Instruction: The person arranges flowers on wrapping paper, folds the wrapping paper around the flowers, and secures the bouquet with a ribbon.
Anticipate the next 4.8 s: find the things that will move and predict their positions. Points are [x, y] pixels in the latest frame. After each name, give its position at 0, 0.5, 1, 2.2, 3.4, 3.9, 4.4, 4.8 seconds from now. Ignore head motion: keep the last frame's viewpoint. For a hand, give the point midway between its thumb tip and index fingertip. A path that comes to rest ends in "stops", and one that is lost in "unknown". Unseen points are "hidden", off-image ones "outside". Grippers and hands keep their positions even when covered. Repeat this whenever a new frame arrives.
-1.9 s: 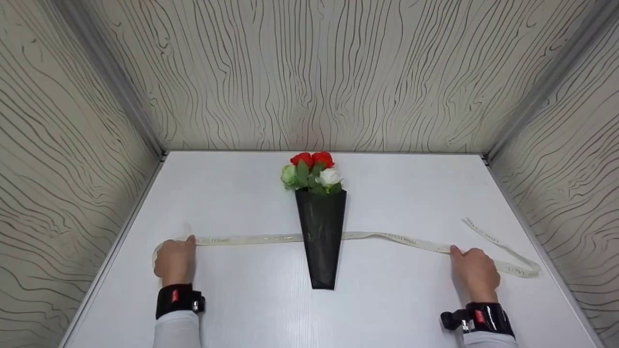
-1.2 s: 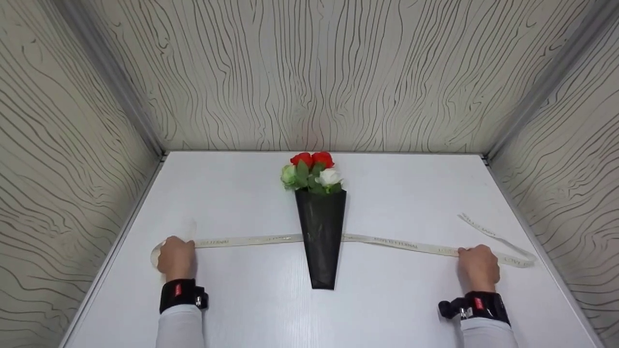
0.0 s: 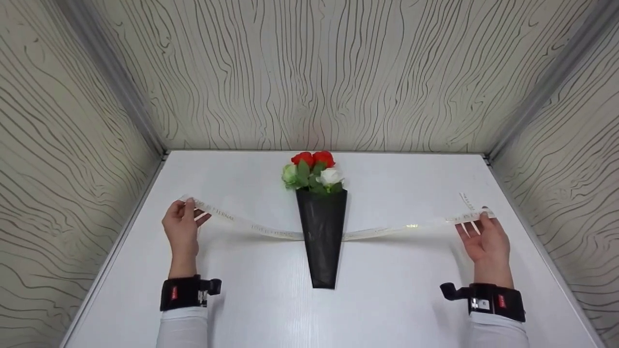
left hand: [201, 207] [220, 184] [265, 174] [336, 194] [323, 204] [319, 202] stops
right hand: [489, 216] [480, 184] [432, 155] [338, 183] [342, 194] stops

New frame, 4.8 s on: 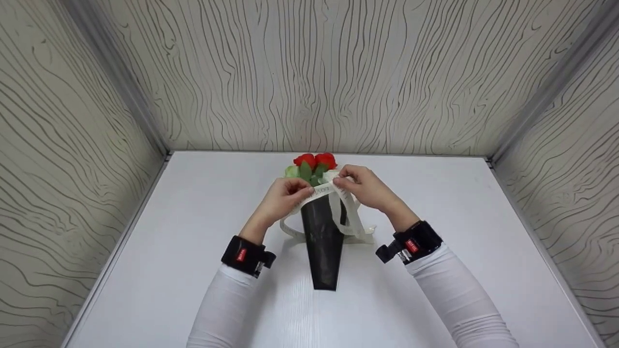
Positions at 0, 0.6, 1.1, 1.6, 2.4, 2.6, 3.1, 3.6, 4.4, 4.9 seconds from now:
cream printed ribbon: [348, 238] [348, 238] [348, 237] [348, 237] [348, 238] [348, 238] [348, 238] [330, 212] [326, 228] [327, 229]
left hand: [321, 200] [321, 201] [309, 192] [332, 214] [324, 207] [317, 203] [288, 198] [251, 203] [209, 219] [200, 228]
right hand: [343, 192] [343, 194] [345, 191] [347, 189] [353, 191] [356, 192] [382, 194] [414, 203] [439, 224] [440, 230]

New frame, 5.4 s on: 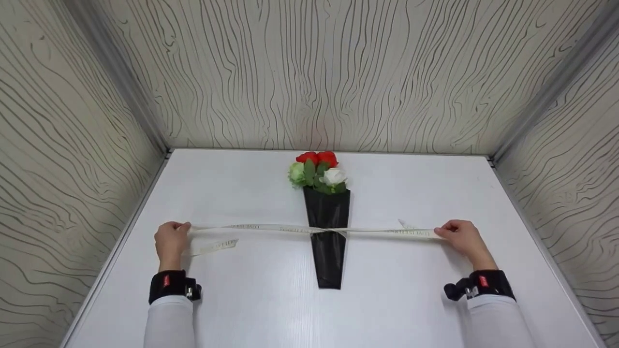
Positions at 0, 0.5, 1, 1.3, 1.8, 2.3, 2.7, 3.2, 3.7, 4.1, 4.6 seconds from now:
rose bouquet in black wrapping: [327, 212] [328, 212] [336, 213] [340, 212] [342, 213] [342, 213] [342, 213] [340, 212] [326, 208] stops
left hand: [194, 235] [183, 241] [175, 246] [175, 244] [189, 226] [284, 224] [307, 244] [304, 257] [307, 263] [305, 250] [299, 236]
right hand: [444, 239] [454, 243] [471, 240] [476, 239] [461, 232] [383, 230] [374, 235] [367, 228] [352, 227] [361, 229] [374, 240]

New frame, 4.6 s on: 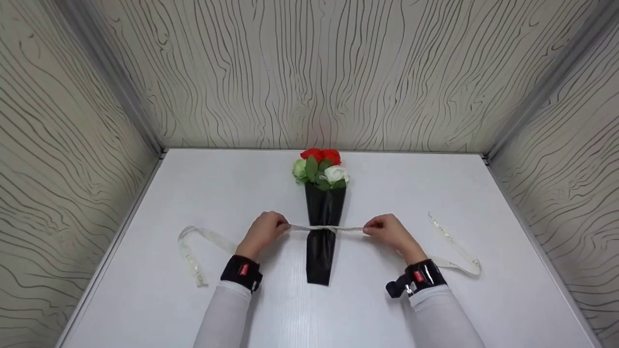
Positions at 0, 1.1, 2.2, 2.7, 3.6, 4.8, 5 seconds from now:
left hand: [297, 236] [283, 247] [296, 207] [306, 209] [312, 212] [319, 217] [320, 218]
right hand: [371, 238] [384, 240] [383, 240] [379, 237] [376, 238] [447, 257] [456, 262]

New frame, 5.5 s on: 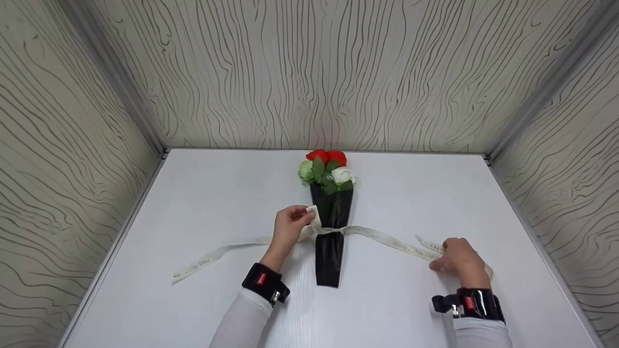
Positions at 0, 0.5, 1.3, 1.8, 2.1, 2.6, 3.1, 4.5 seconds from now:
left hand: [320, 220] [320, 221] [336, 229] [336, 233] [331, 235] [330, 242] [329, 239] [291, 234]
right hand: [446, 266] [440, 266] [420, 201] [416, 189] [380, 181] [327, 188] [325, 200] [347, 219]

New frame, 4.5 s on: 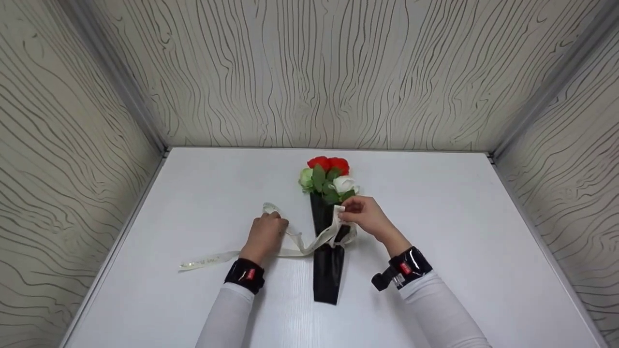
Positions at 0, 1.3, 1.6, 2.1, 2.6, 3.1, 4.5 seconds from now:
left hand: [292, 235] [262, 211] [275, 221] [301, 242] [344, 276] [355, 274] [333, 228]

